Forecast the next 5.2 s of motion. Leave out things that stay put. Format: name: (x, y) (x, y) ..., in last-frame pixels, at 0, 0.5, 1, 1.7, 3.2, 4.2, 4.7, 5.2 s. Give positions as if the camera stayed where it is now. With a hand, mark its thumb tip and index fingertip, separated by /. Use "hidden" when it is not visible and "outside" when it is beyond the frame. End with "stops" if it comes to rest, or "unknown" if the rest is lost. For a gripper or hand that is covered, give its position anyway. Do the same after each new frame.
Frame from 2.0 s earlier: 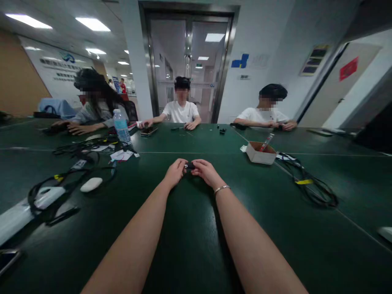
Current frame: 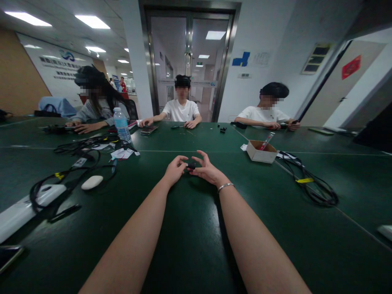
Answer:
right hand: (192, 170)/(197, 152) (192, 166)/(196, 154) (192, 167)/(193, 160) (192, 167)/(192, 163) (193, 168)/(191, 163) (192, 168)/(192, 163) (192, 167)/(193, 163) (189, 169)/(189, 163)

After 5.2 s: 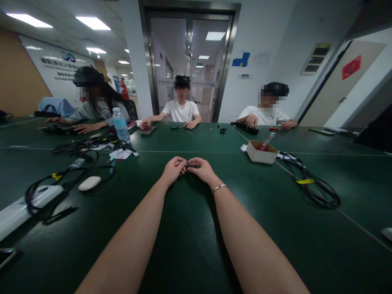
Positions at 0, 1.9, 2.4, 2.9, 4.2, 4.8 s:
small black device with silver end: (189, 166) (158, 191) (180, 161) (182, 163) (190, 161) (189, 162)
left hand: (187, 161)/(186, 163) (159, 196)/(163, 194) (184, 164)/(183, 162) stops

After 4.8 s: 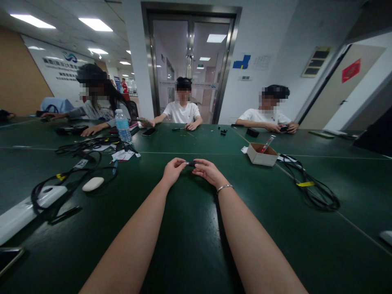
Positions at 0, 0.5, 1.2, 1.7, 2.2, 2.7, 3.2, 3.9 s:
left hand: (187, 164)/(185, 163) (186, 164)/(185, 163) (187, 163)/(185, 166) (186, 162)/(184, 169) (185, 162)/(183, 170) (184, 162)/(182, 173) (183, 162)/(181, 173) (184, 161)/(183, 170)

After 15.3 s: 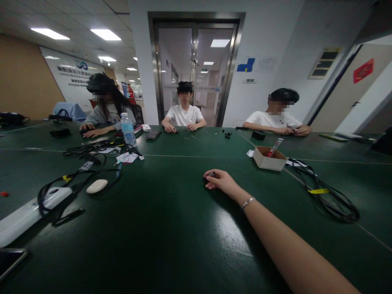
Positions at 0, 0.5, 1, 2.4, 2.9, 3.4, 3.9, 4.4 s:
small black device with silver end: (211, 175) (196, 170) stops
right hand: (204, 179)/(205, 176) (191, 176)/(192, 171) (191, 176)/(192, 173) (196, 171)/(197, 166) stops

